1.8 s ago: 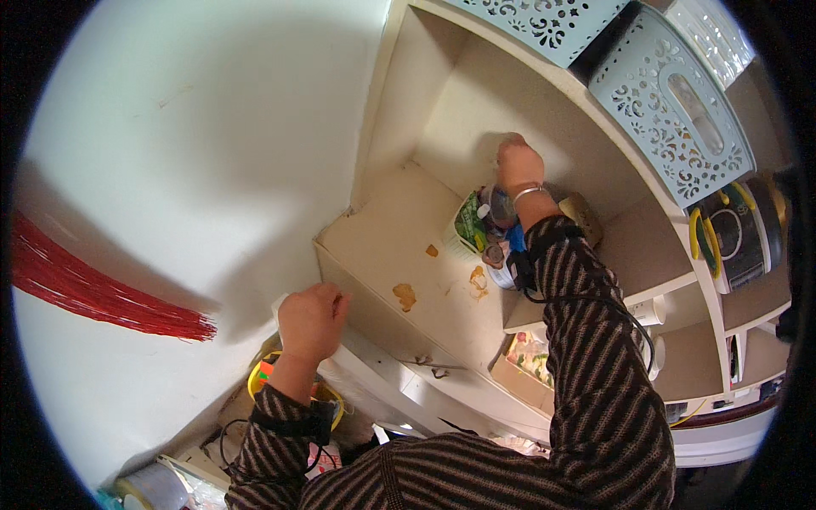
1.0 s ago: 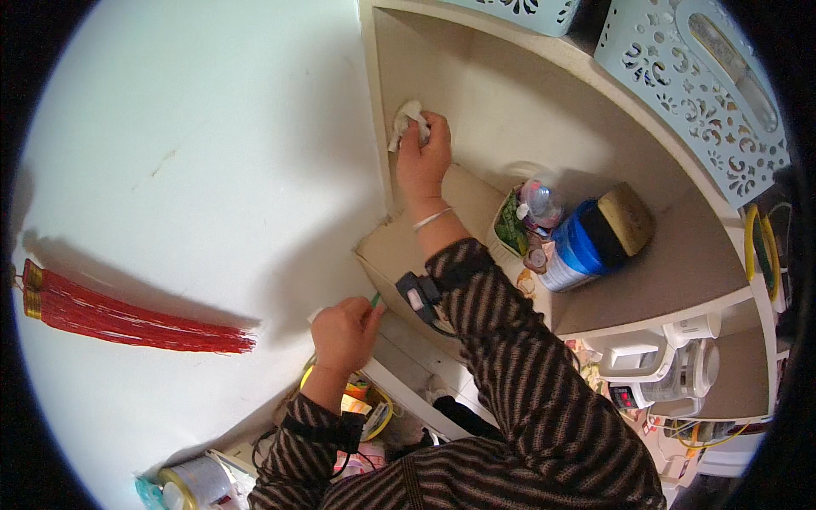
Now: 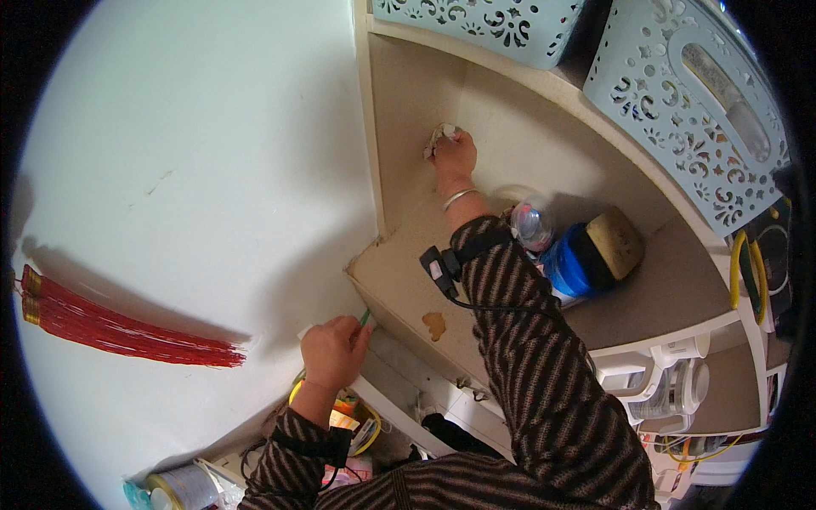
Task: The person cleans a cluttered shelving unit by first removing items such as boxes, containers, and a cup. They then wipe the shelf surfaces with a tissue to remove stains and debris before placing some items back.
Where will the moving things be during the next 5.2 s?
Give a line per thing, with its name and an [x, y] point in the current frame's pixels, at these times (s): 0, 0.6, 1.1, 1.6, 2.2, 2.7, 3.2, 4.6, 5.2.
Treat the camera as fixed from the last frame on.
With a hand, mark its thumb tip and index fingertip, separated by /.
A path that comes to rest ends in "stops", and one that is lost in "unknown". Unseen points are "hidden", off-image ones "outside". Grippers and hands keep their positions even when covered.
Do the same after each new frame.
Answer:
crumpled white tissue: [440, 138] [473, 94] hidden hidden [506, 91] hidden hidden [507, 113] [492, 206]
right hand: [440, 131]/[442, 130] [483, 97]/[492, 94] [490, 130]/[495, 130] [496, 120]/[498, 118] [515, 91]/[516, 84] [500, 120]/[501, 119] [524, 124]/[523, 119] [511, 112]/[512, 107] [500, 208]/[504, 204]

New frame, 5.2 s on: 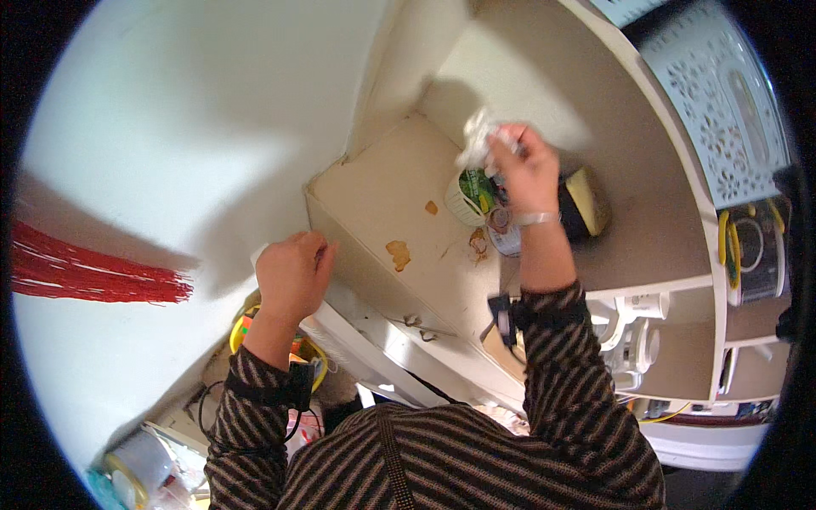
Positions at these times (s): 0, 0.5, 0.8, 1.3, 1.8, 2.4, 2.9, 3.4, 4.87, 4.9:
crumpled white tissue: [481, 138] [452, 289] [464, 294] [459, 252] [470, 160] [409, 111] [429, 116] [419, 147] [426, 216] [426, 216]
small pale basket filled with sundries and a clear tub: [474, 198] [474, 198] [475, 190] [375, 180] [362, 177] [371, 174] [373, 174] [372, 174] [374, 164] [373, 166]
left hand: [331, 249]/[319, 255] [458, 221]/[464, 194] [445, 225]/[440, 201] [351, 225]/[336, 196] [337, 227]/[324, 196] [340, 223]/[328, 198] [343, 222]/[330, 199] [343, 222]/[331, 200] [353, 212]/[336, 190] [354, 213]/[336, 191]
right hand: [490, 141]/[493, 138] [462, 289]/[465, 283] [474, 295]/[475, 289] [470, 259]/[473, 249] [461, 171]/[472, 165] [406, 118]/[407, 111] [435, 131]/[434, 120] [420, 153]/[421, 144] [434, 208]/[435, 204] [433, 211]/[434, 207]

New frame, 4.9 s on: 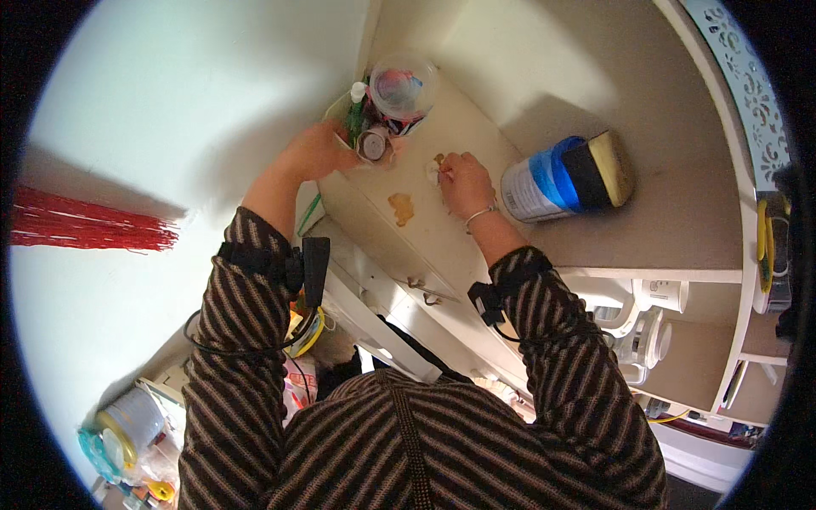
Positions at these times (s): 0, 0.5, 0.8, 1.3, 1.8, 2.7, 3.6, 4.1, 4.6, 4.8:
crumpled white tissue: [436, 172] [436, 157] [434, 153] [431, 145] [479, 207] [479, 212] [469, 204] [467, 194] [467, 191] [475, 215]
left hand: [357, 162]/[341, 140] [357, 161]/[341, 141] [358, 158]/[342, 138] [355, 159]/[340, 139] [350, 156]/[340, 134] [347, 156]/[338, 132] [341, 153]/[341, 125] [349, 148]/[339, 128] stops
right hand: [444, 167]/[446, 163] [443, 157]/[447, 155] [439, 171]/[440, 167] [438, 140]/[440, 141] [488, 212]/[488, 203] [468, 238]/[479, 212] [462, 216]/[482, 193] [457, 202]/[483, 180] [457, 197]/[486, 176] [454, 236]/[480, 211]

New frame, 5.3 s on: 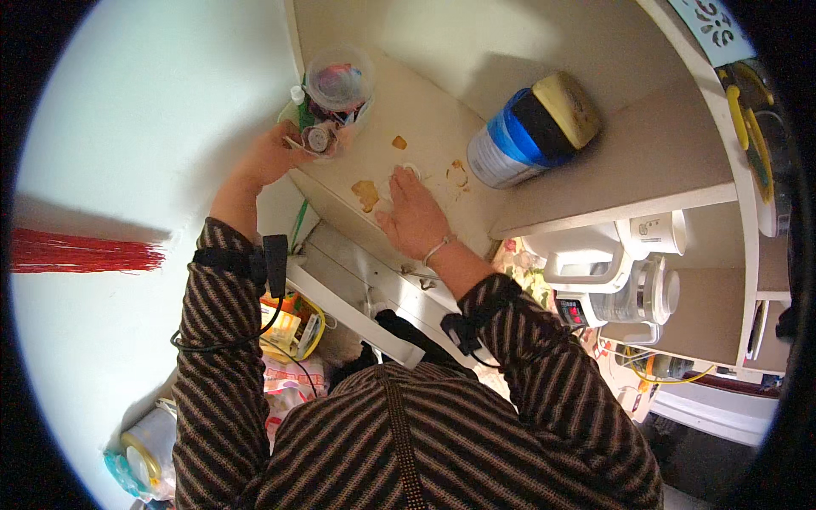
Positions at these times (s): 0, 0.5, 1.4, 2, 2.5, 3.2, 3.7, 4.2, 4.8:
crumpled white tissue: [403, 173] [369, 190] [248, 266] [236, 403] [249, 430] [244, 448] [251, 429] [318, 360] [446, 301]
left hand: [312, 153]/[300, 138] [280, 167]/[275, 143] [226, 292]/[223, 295] [250, 431]/[236, 423] [244, 508]/[250, 507] outside outside [168, 492]/[187, 491] [528, 381]/[542, 346]
right hand: [386, 205]/[405, 170] [380, 213]/[369, 188] [285, 240]/[272, 225] [231, 392]/[221, 383] [237, 430]/[233, 423] [231, 450]/[228, 443] [241, 429]/[231, 421] [320, 346]/[316, 341] [462, 293]/[446, 290]

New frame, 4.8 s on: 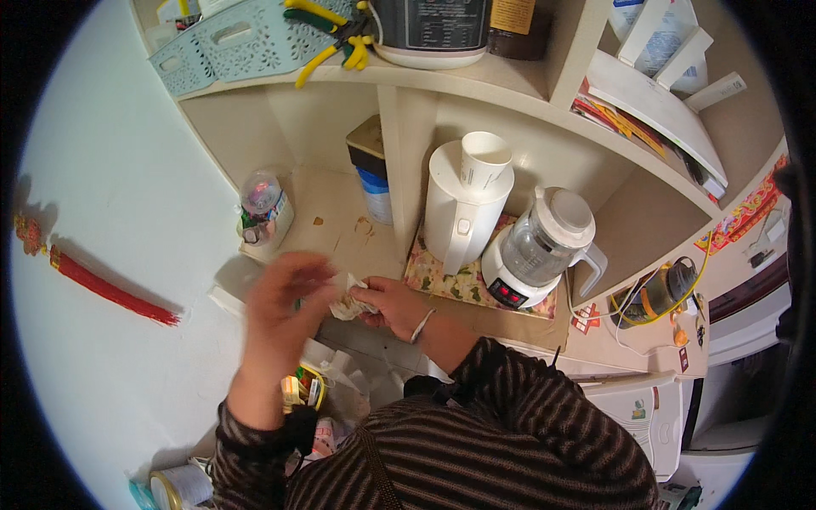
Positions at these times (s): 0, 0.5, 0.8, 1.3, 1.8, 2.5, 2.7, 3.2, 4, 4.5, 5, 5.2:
crumpled white tissue: [348, 300] [374, 300] [388, 300] [331, 268] [323, 250] [322, 234] [325, 233] [306, 261] [316, 270] [308, 264] [300, 258] [318, 272]
white paper cup: [485, 159] [479, 161] [447, 192] [288, 257] [289, 235] [292, 212] [282, 219] [252, 260] [253, 256] [252, 256] stops
left hand: [329, 293]/[320, 262] [497, 184]/[462, 142] [459, 217]/[440, 165] [283, 276]/[279, 235] [277, 246]/[286, 212] [280, 221]/[297, 191] [282, 235]/[275, 201] [267, 266]/[243, 256] [267, 263]/[244, 258] [265, 263]/[243, 258] [262, 265]/[236, 257] [259, 264]/[235, 256]
right hand: [353, 288]/[350, 294] [400, 290]/[388, 291] [395, 289]/[391, 281] [334, 266]/[322, 257] [323, 250]/[312, 240] [328, 231]/[320, 222] [331, 234]/[324, 225] [317, 261]/[309, 248] [321, 263]/[316, 261] [310, 257]/[305, 254] [304, 255]/[301, 248] [322, 266]/[322, 262]

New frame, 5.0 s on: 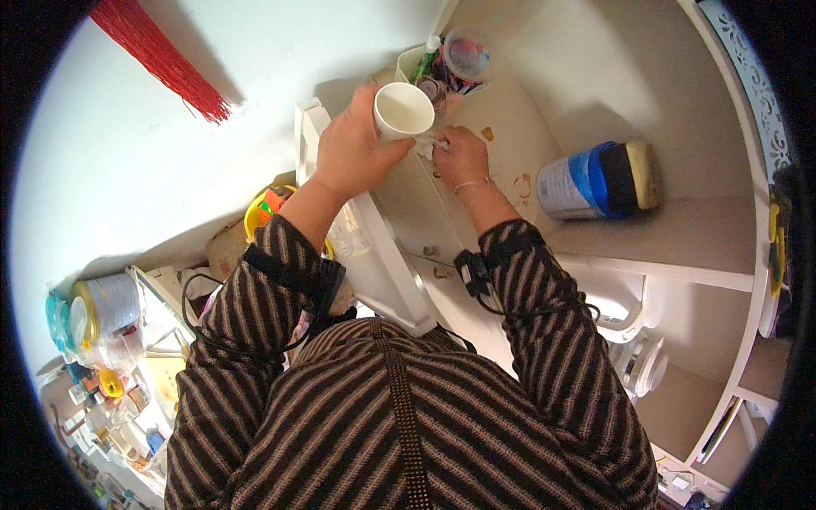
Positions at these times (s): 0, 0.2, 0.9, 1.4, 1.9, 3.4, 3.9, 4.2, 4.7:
crumpled white tissue: [430, 147] [436, 179] [444, 141] [424, 152] [423, 175] [411, 154] [423, 149] [427, 170] [430, 164]
white paper cup: [402, 113] [400, 114] [402, 114] [404, 121] [674, 305] [674, 298] stops
left hand: [409, 139]/[382, 98] [409, 137]/[383, 96] [408, 141]/[383, 100] [424, 155]/[412, 99] [661, 332]/[681, 279] [389, 120]/[371, 120] [395, 122]/[378, 125] stops
right hand: [439, 148]/[440, 138] [448, 179]/[449, 173] [447, 143]/[450, 137] [438, 151]/[439, 149] [436, 186]/[437, 178] [430, 157]/[428, 148] [437, 150]/[438, 145] [442, 166]/[442, 161] [444, 174]/[448, 168]

